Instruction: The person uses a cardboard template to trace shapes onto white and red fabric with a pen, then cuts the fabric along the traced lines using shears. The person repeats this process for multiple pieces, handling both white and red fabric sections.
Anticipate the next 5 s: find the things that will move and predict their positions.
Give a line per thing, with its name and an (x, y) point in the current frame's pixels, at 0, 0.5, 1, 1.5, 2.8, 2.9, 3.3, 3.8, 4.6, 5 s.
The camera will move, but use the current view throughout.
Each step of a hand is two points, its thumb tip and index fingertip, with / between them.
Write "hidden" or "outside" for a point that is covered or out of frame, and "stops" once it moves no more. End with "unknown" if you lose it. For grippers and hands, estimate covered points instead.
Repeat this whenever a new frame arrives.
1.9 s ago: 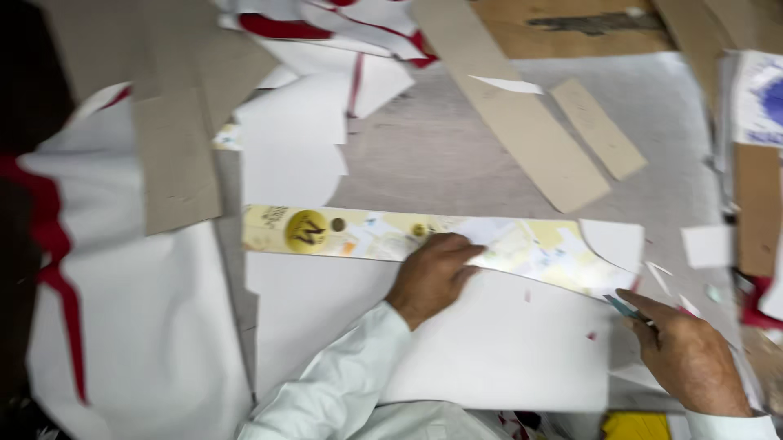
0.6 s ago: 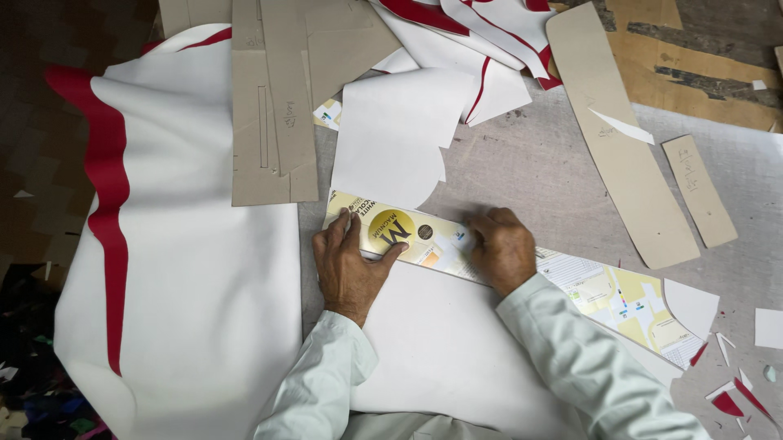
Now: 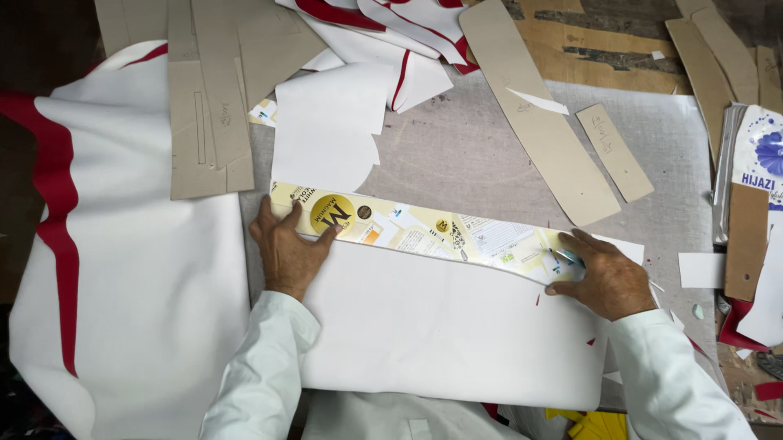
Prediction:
teal utility knife: (566, 257) (570, 232) (614, 230) (456, 219) (538, 258) (530, 238) (549, 240) (673, 240) (753, 110) (484, 267)
long yellow printed template: (440, 235) (436, 233) (471, 238) (404, 233) hidden hidden hidden hidden hidden hidden
long red-and-white fabric strip: hidden hidden hidden hidden (457, 243) (452, 241) (451, 240) (566, 243) (655, 85) (616, 94)
notched white fabric offcut: (328, 128) (328, 128) (328, 128) (328, 128) (328, 128) (328, 128) (328, 128) (328, 128) (330, 132) (422, 206)
left hand: (337, 234)/(298, 211) (332, 230)/(291, 199) (364, 241)/(323, 208) (371, 252)/(310, 212) (293, 205)/(256, 183) (326, 236)/(269, 203) (335, 235)/(253, 205) (387, 238)/(371, 209) (306, 172)/(278, 156) (449, 262)/(442, 256)
right hand: (549, 295)/(562, 232) (547, 292)/(572, 220) (579, 240)/(578, 234) (448, 261)/(458, 220) (509, 265)/(526, 236) (500, 260)/(523, 232) (534, 255)/(543, 239) (632, 242)/(626, 230) (689, 107)/(743, 90) (455, 243)/(452, 236)

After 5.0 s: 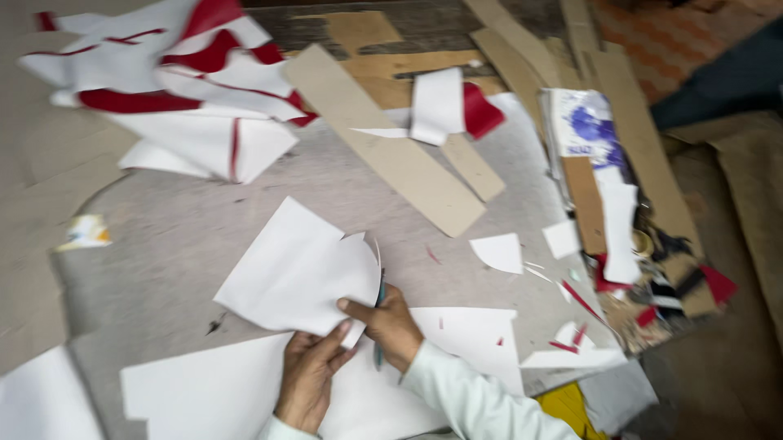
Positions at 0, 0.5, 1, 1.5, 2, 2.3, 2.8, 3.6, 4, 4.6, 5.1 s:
teal utility knife: (380, 312) (518, 194) (595, 206) (376, 297) (378, 291) (380, 290) (389, 275) (323, 266) (403, 246) (377, 261) (377, 265)
notched white fabric offcut: (300, 271) (327, 248) (307, 252) (295, 236) stops
brown rectangular template with hole: (585, 204) (585, 204) (592, 179) (327, 252) (323, 279) (315, 284) (313, 286) (328, 282) stops
left hand: (345, 319)/(339, 313) (292, 291)/(258, 272) (268, 298)/(249, 280) (295, 329)/(241, 281) (284, 333)/(265, 307) (277, 333)/(267, 320) (277, 335)/(269, 325) (283, 342)/(293, 320) (289, 307)/(313, 298) (317, 295)/(356, 267) (316, 298)/(353, 265)
right hand: (341, 300)/(342, 289) (508, 194)/(523, 172) (590, 209)/(602, 202) (366, 280)/(355, 264) (371, 280)/(363, 264) (369, 279)/(365, 262) (379, 276)/(372, 254) (304, 303)/(285, 286) (413, 251)/(396, 239) (375, 262)/(369, 245) (377, 266)/(368, 253)

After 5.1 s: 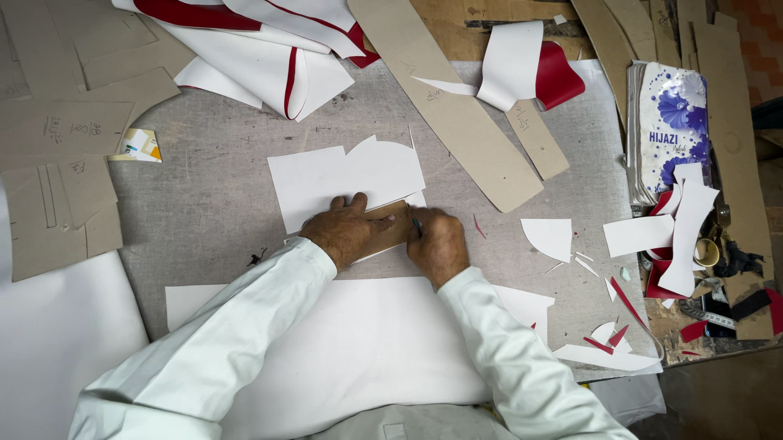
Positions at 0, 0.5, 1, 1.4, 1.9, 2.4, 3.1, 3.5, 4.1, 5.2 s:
teal utility knife: (417, 226) (378, 221) (659, 239) (444, 309) (449, 293) (404, 246) (428, 262) (500, 212) hidden (425, 245)
notched white fabric offcut: (345, 176) (345, 176) (334, 175) (369, 210) (373, 216) (373, 199) stops
brown rectangular template with hole: (369, 233) (369, 233) (369, 233) (365, 297) (388, 301) (356, 230) (365, 233) stops
white rectangular fabric piece: hidden (350, 239) (648, 183) (670, 233) stops
left hand: (352, 249)/(393, 222) (333, 246)/(323, 203) (325, 224)/(324, 211) (356, 247)/(357, 234) (305, 243)/(291, 223) (314, 258)/(302, 227) (315, 263)/(311, 249) (332, 265)/(332, 245) (325, 267)/(338, 250) (396, 247)/(409, 218)
right hand: (417, 228)/(410, 213) (370, 244)/(372, 210) (656, 222)/(651, 230) (440, 328)/(448, 283) (434, 325)/(413, 289) (394, 250)/(394, 220) (428, 252)/(422, 239) (466, 221)/(488, 199) (330, 231)/(320, 214) (427, 247)/(427, 230)

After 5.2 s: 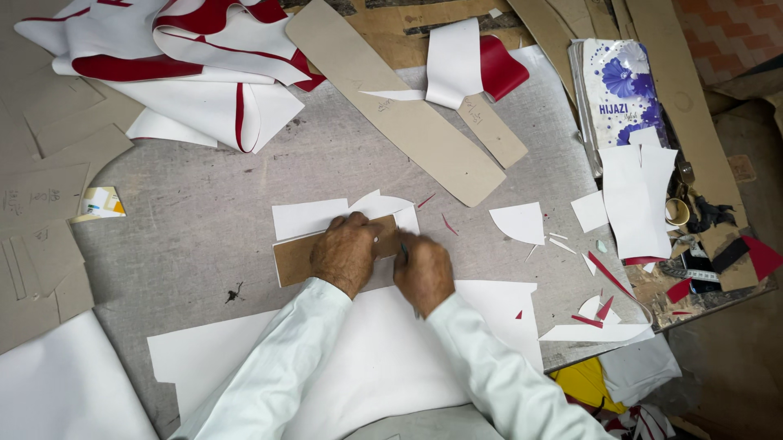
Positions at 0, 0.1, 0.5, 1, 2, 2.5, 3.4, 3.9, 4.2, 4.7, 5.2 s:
teal utility knife: (403, 251) (413, 279) (472, 234) (472, 234) (472, 234) (472, 234) (499, 196) (541, 188) stops
large white fabric sheet: (367, 354) (367, 354) (367, 354) (367, 354) (367, 354) (367, 354) (350, 343) (349, 341) (352, 339) (358, 335) (359, 332)
notched white fabric offcut: (340, 213) (340, 213) (340, 213) (349, 212) (440, 254) (452, 263) hidden hidden hidden hidden hidden
brown rectangular template with hole: (336, 251) (336, 251) (403, 254) (626, 204) (608, 189) stops
white rectangular fabric piece: hidden hidden (413, 262) (619, 234) (627, 205) stops
quarter-circle white fabric scrap: (520, 222) (520, 222) (520, 222) (520, 222) (572, 321) (590, 272) hidden hidden hidden hidden hidden
small rectangular white scrap: (423, 262) (423, 262) (423, 262) (423, 262) (423, 262) (423, 262) (423, 262) (522, 245) hidden hidden hidden
left hand: (372, 258)/(380, 227) (375, 257)/(368, 219) (401, 263)/(391, 249) (340, 232)/(321, 192) (422, 274)/(430, 256) (435, 267)/(437, 256) (219, 347)/(186, 316) (217, 348)/(182, 333) (217, 342)/(189, 335) (207, 282)/(182, 280) (192, 237)/(171, 242)
right hand: (403, 252)/(400, 236) (415, 279)/(409, 262) (435, 268)/(448, 231) (657, 194)/(654, 172) (564, 337)/(570, 324) (587, 274)/(602, 260) (501, 226)/(496, 213) (524, 231)/(514, 234) (509, 305)/(538, 279) (512, 234)/(514, 227) (447, 186)/(473, 144)

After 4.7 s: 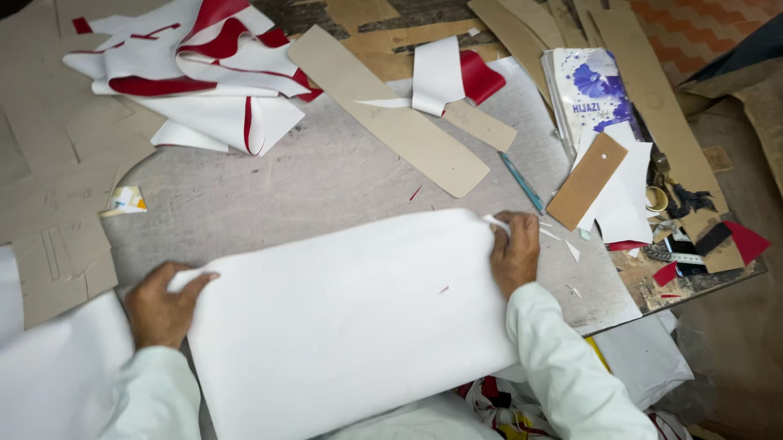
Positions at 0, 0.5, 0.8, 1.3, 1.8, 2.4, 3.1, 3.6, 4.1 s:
large white fabric sheet: (355, 320) (350, 305) (350, 295) (371, 297) (371, 297) (371, 297) (388, 303) (568, 378) (331, 366)
long beige cardboard template: (387, 111) (383, 108) (389, 109) (319, 133) (365, 273) (374, 249) (286, 169) stops
left hand: (217, 272)/(195, 270) (205, 229)/(187, 234) (195, 225)/(174, 226) (178, 234)/(166, 231) (265, 302)/(251, 252) (285, 310)/(278, 233) (411, 230)/(399, 180) (446, 318)/(455, 300) (263, 405)/(257, 395)
right hand: (498, 224)/(499, 217) (435, 183)/(457, 144) (442, 176)/(463, 136) (453, 204)/(440, 187) (455, 207)/(454, 201) (477, 235)/(503, 200) (504, 360)/(504, 333) (762, 295)/(751, 281) (436, 326)/(447, 276)

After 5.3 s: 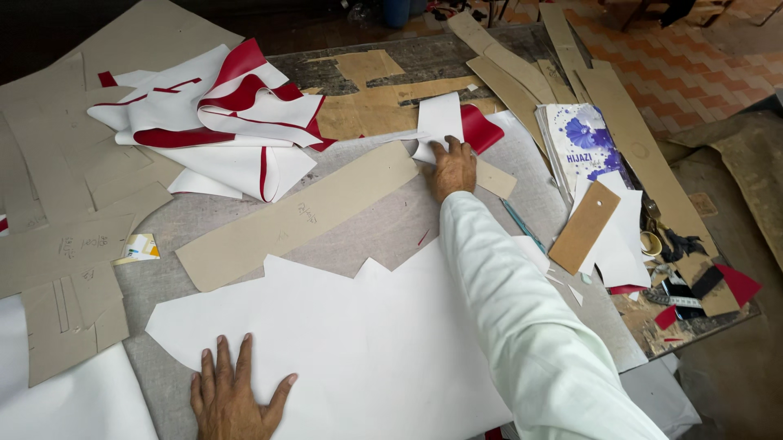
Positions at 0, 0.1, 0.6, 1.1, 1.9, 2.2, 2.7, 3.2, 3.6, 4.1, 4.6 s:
long red-and-white fabric strip: (451, 126) (450, 123) (444, 153) (442, 151) (381, 376) (358, 327) (342, 322) (345, 321) (369, 317) (373, 310) (388, 305)
left hand: (294, 375)/(246, 332) (290, 377)/(233, 334) (362, 332)/(319, 263) (354, 341)/(316, 282) outside/(255, 432) (240, 340)/(230, 337) (207, 312)/(180, 301) (211, 327)/(202, 316) (195, 343)/(190, 325) (195, 336)/(190, 332) (189, 337)/(181, 325)
right hand: (423, 149)/(429, 131) (435, 125)/(437, 121) (391, 214)/(409, 176) (373, 210)/(380, 201) (523, 280)/(520, 281) (513, 249)/(513, 249) (519, 256)/(535, 246) (529, 257)/(534, 251) (514, 262)/(520, 244) (521, 249)/(528, 244) (528, 252)/(525, 244)

